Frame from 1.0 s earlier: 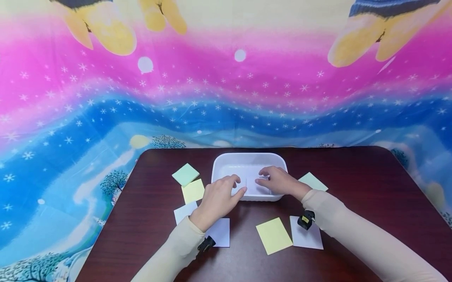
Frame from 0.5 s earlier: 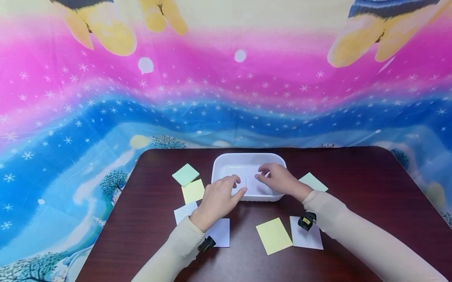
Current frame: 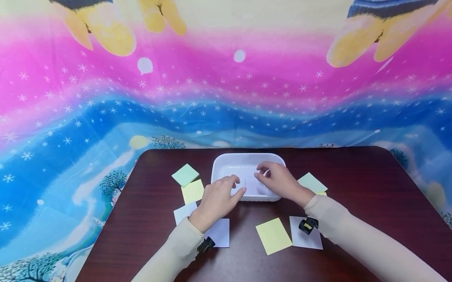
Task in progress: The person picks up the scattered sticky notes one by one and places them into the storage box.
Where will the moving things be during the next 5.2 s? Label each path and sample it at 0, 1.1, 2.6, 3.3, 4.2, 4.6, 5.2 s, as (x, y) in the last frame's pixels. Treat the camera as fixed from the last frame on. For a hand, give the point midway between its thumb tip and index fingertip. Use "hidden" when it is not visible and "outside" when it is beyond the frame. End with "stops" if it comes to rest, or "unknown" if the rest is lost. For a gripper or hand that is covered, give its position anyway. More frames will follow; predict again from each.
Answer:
left hand: (244, 187) (242, 193) (238, 205) (231, 204) (218, 198) (212, 196) (205, 191)
right hand: (258, 174) (262, 185) (255, 205) (248, 207) (243, 206) (241, 204) (238, 204)

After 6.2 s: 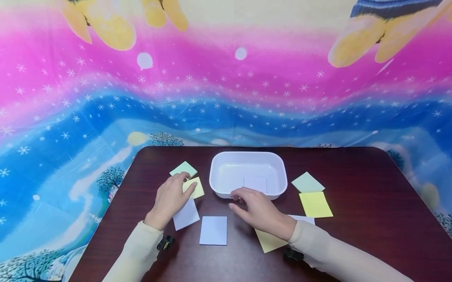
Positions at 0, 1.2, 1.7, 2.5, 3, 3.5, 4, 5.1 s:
left hand: (195, 181) (190, 176) (187, 173) (184, 171) (185, 174) (186, 176) (183, 174) (186, 169)
right hand: (232, 202) (220, 201) (218, 201) (215, 202) (215, 203) (215, 203) (214, 203) (212, 199)

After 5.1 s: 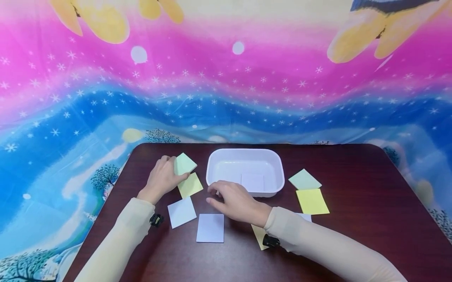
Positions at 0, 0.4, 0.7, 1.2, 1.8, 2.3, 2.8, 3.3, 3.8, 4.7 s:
light green sticky note pad: (182, 165) (182, 166) (183, 168) (185, 169) (187, 170) (192, 171) (198, 170) (204, 167) (209, 165) (217, 165)
left hand: (183, 167) (182, 168) (182, 170) (185, 171) (187, 172) (193, 172) (199, 172) (204, 168) (209, 167) (218, 167)
right hand: (209, 197) (209, 196) (210, 196) (213, 195) (215, 195) (219, 194) (222, 193) (226, 192) (230, 189) (238, 186)

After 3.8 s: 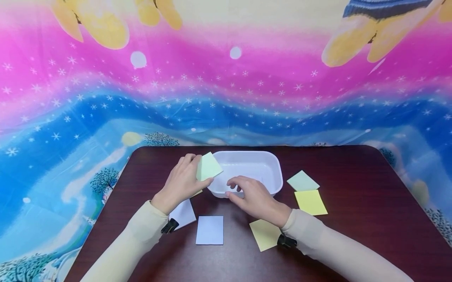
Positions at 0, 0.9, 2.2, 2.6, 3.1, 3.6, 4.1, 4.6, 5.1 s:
light green sticky note pad: (208, 167) (216, 167) (228, 170) (230, 172) (233, 173) (233, 177) (233, 179) stops
left hand: (208, 168) (217, 169) (230, 171) (232, 175) (234, 179) (236, 185) (238, 178) (237, 169) (237, 169)
right hand: (228, 190) (237, 188) (239, 186) stops

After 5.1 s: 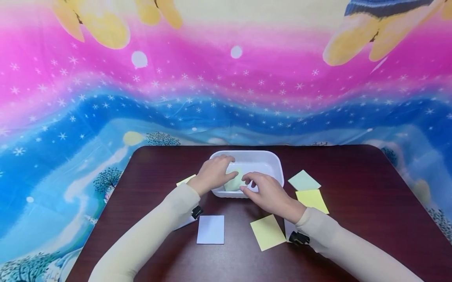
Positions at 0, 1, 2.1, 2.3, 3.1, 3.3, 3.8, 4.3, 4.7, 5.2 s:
left hand: (238, 167) (240, 171) (240, 179) (241, 181) (242, 186) (242, 188) (244, 191) (247, 195) (250, 197) (253, 198)
right hand: (243, 186) (246, 186) (250, 189) (250, 190) (253, 192) (255, 192) (255, 195) (260, 194) (264, 194) (269, 192)

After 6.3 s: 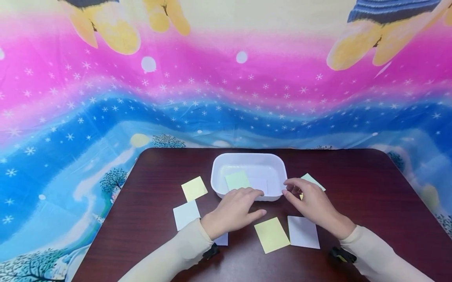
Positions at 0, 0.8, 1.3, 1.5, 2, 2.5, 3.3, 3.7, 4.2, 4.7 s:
left hand: (267, 204) (273, 207) (276, 208) (277, 208) (280, 206) (281, 206) (284, 201) (284, 198) stops
right hand: (286, 189) (293, 186) (296, 183) (297, 183) (300, 179) (304, 179) (304, 176) (304, 175) (302, 175) (301, 180)

